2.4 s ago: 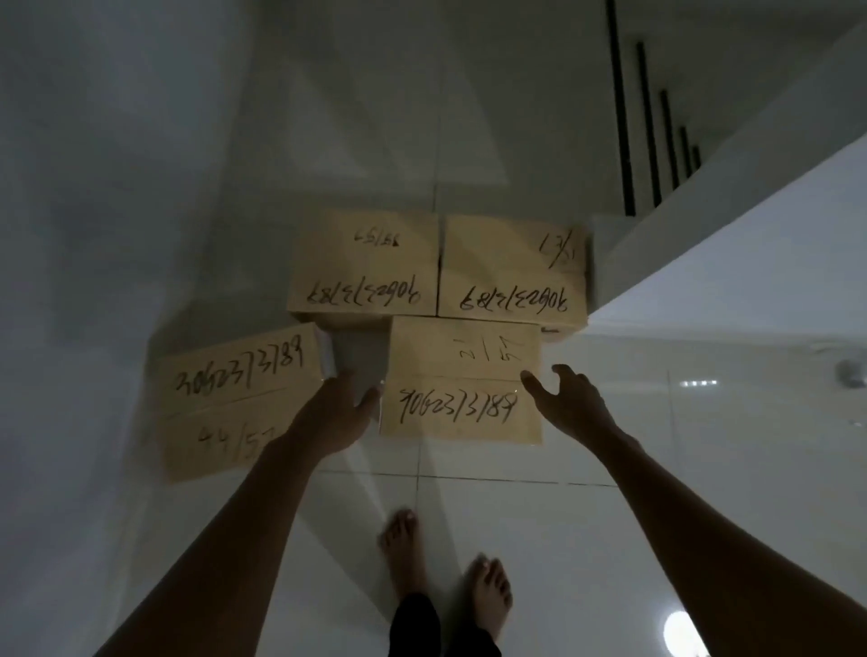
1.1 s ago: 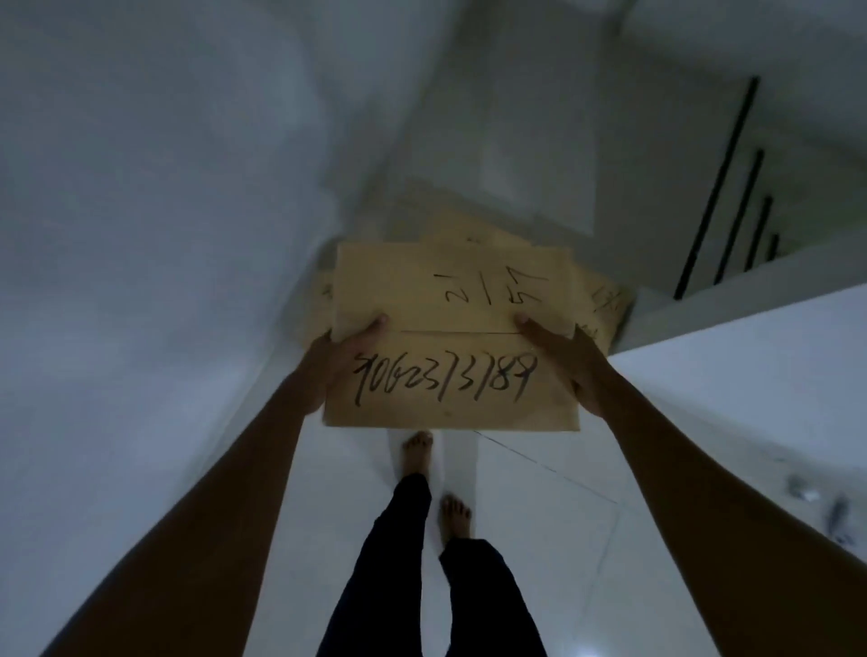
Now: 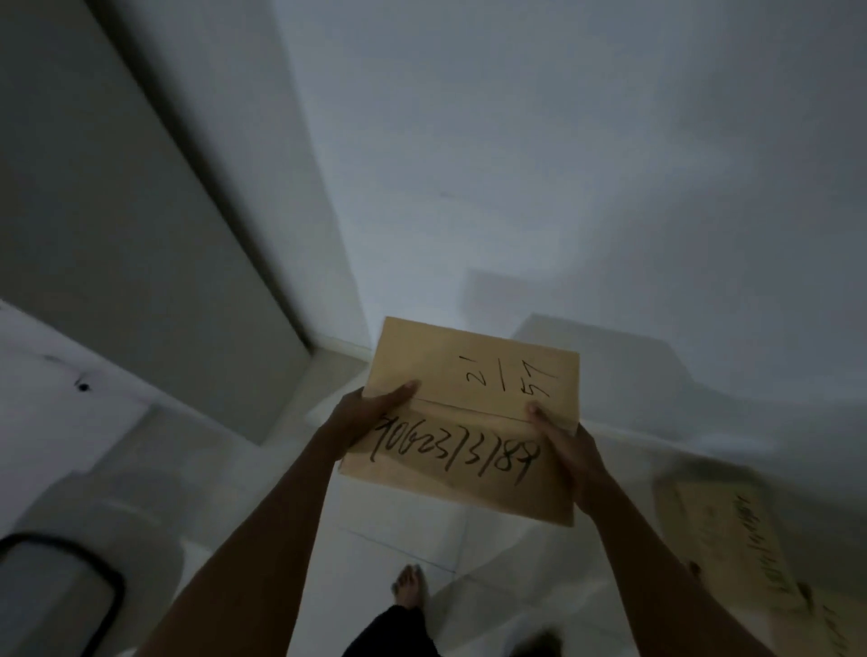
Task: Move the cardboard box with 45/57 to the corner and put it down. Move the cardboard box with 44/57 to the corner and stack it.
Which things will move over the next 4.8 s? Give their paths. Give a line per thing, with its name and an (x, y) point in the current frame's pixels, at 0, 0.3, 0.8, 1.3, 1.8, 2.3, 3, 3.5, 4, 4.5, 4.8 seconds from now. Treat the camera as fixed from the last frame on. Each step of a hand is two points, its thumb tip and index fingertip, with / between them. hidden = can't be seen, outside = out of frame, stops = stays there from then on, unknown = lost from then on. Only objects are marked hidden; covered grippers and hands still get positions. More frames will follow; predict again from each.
cardboard box marked 21/57: (466, 417) (388, 387) (345, 357) (336, 378) (344, 378) (336, 368) stops
left hand: (417, 389)/(401, 401) (335, 354)/(327, 373) (303, 326)/(290, 351) (308, 354)/(297, 368) (320, 368)/(306, 368) (315, 362)/(308, 348) (316, 367)/(306, 348) (310, 315)/(308, 289) (508, 336)/(515, 301) (721, 451)/(724, 411) (811, 484)/(808, 447)
right hand: (527, 407)/(538, 412) (434, 373)/(451, 382) (374, 340)/(393, 355) (358, 365)/(371, 378) (360, 367)/(373, 376) (354, 361)/(369, 369) (355, 367)/(375, 375) (375, 320)/(410, 325) (589, 399)/(648, 426) (820, 574)/outside outside

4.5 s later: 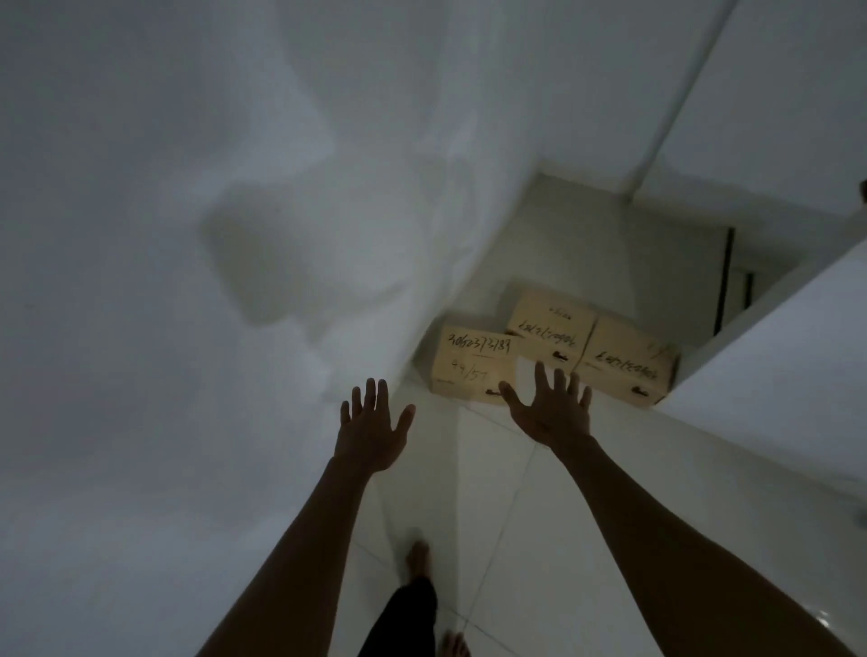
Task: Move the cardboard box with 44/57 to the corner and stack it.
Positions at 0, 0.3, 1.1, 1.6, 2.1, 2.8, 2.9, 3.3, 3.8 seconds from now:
cardboard box marked 44/57: (474, 363) (474, 363) (474, 363) (470, 374) (475, 363) (471, 297) (455, 310) (334, 444) outside
left hand: (409, 405)/(379, 378) (447, 344)/(423, 325) (470, 311)/(450, 314) (458, 429)/(459, 437) (452, 434)/(447, 428) (441, 286)/(420, 316) (418, 301)/(399, 336) (285, 475)/(273, 519) outside
right hand: (503, 385)/(541, 361) (527, 339)/(561, 329) (515, 320)/(536, 324) (497, 348)/(510, 361) (502, 329)/(511, 336) (506, 258)/(511, 268) (490, 264)/(491, 278) (357, 384)/(367, 376) outside

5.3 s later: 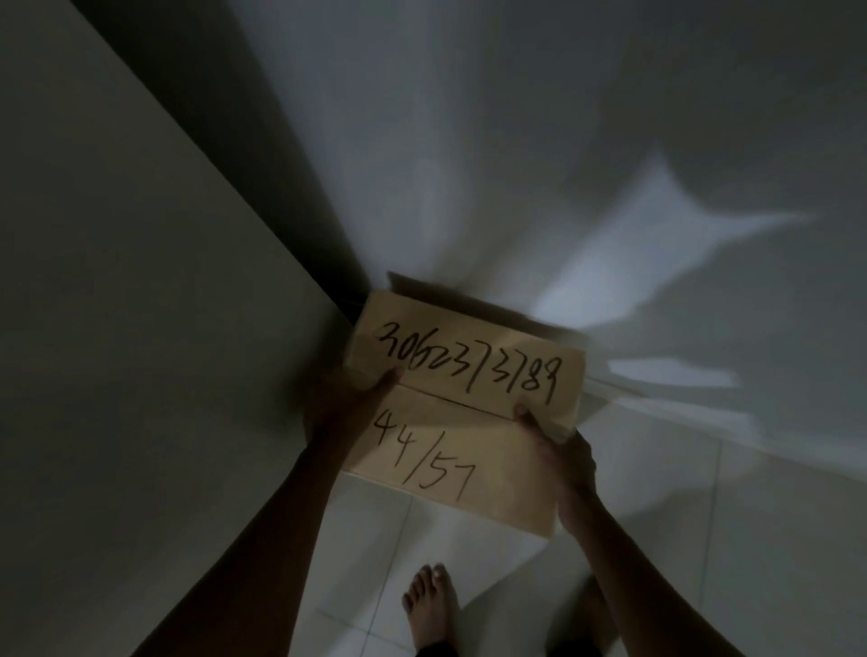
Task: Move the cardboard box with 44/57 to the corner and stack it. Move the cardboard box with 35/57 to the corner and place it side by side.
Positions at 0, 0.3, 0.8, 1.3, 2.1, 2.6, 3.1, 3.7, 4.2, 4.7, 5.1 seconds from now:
cardboard box marked 44/57: (458, 409) (449, 397) (436, 387) (436, 375) (422, 358) stops
left hand: (399, 372)/(363, 374) (383, 378)/(354, 349) (376, 383)/(363, 346) (388, 372)/(364, 323) unknown
right hand: (514, 411)/(533, 418) (501, 393)/(522, 399) (491, 381)/(515, 382) (500, 385)/(536, 385) unknown

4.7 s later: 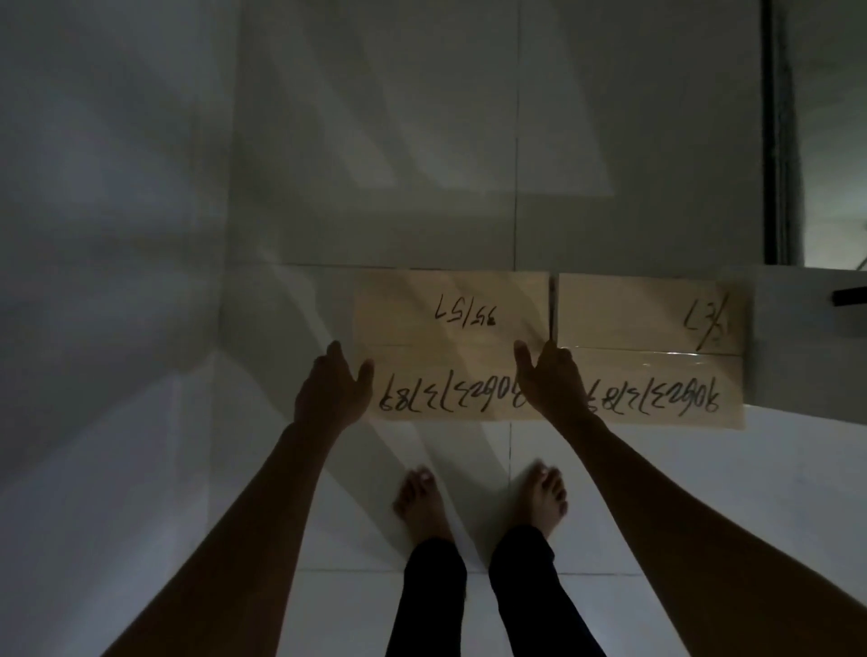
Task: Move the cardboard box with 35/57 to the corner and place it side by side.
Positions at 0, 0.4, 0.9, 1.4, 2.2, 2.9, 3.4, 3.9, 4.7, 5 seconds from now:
cardboard box marked 35/57: (452, 345) (415, 349) (398, 376) (352, 449) outside outside outside outside outside outside
left hand: (370, 360)/(334, 344) (357, 365)/(314, 363) unknown
right hand: (513, 341)/(532, 362) (473, 346)/(504, 345) unknown

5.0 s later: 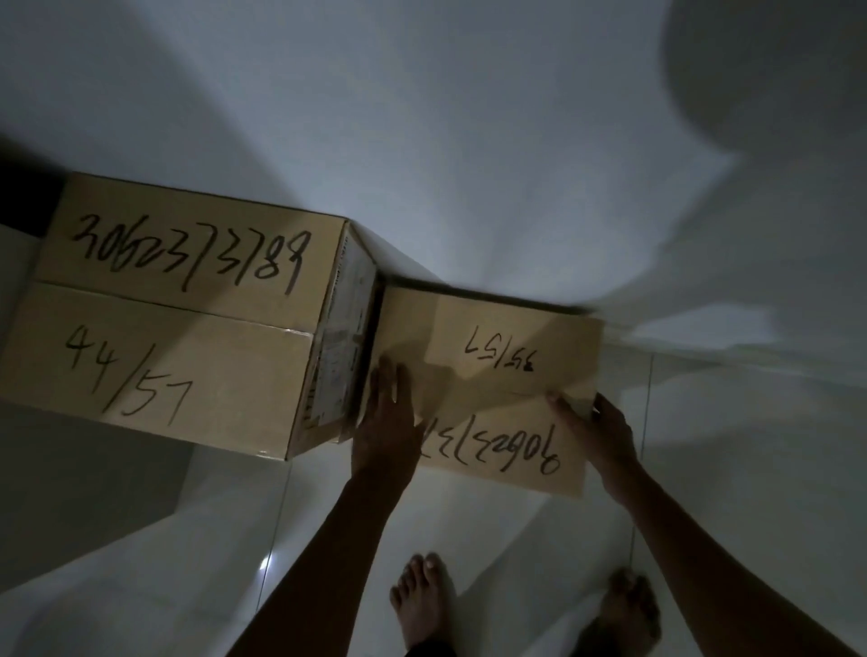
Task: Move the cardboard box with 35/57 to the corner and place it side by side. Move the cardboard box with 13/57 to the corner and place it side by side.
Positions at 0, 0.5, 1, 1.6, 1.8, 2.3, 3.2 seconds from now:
cardboard box marked 35/57: (481, 389) (489, 412) stops
right hand: (549, 396)/(562, 396) (554, 385)/(607, 378) unknown

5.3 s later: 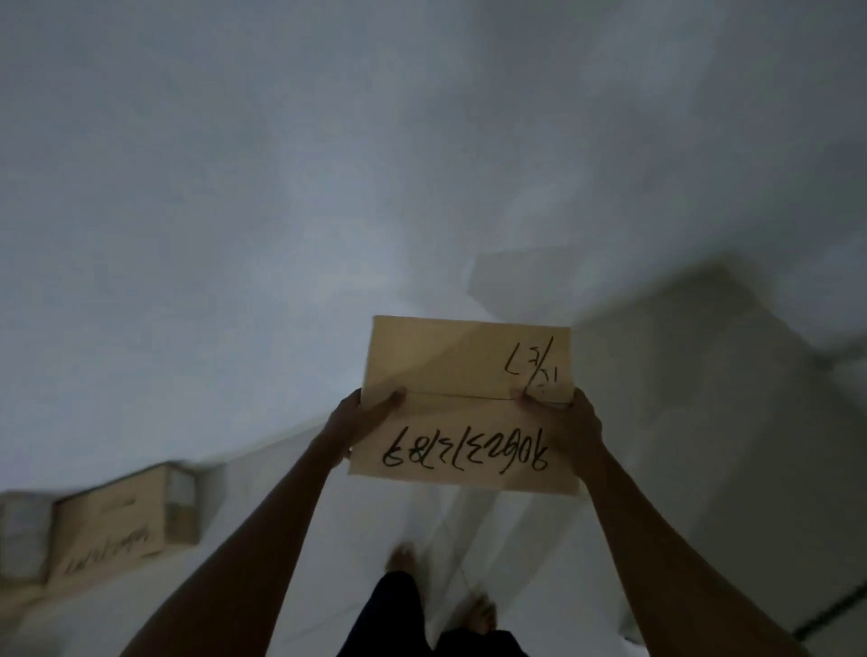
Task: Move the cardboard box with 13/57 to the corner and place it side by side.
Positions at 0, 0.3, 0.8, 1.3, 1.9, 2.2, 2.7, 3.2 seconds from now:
cardboard box marked 13/57: (466, 404) (301, 416) (27, 489) outside (78, 515) (88, 511) (75, 511) (14, 516)
left hand: (405, 388)/(393, 397) (201, 428)/(204, 440) outside outside (14, 522)/outside (40, 530)/(11, 528) (37, 553)/(18, 525) outside
right hand: (511, 392)/(543, 394) (324, 396)/(376, 385) (8, 463)/(121, 432) outside/(59, 466) (85, 496)/(132, 484) (103, 496)/(139, 484) (90, 497)/(130, 481) (16, 503)/(87, 467)

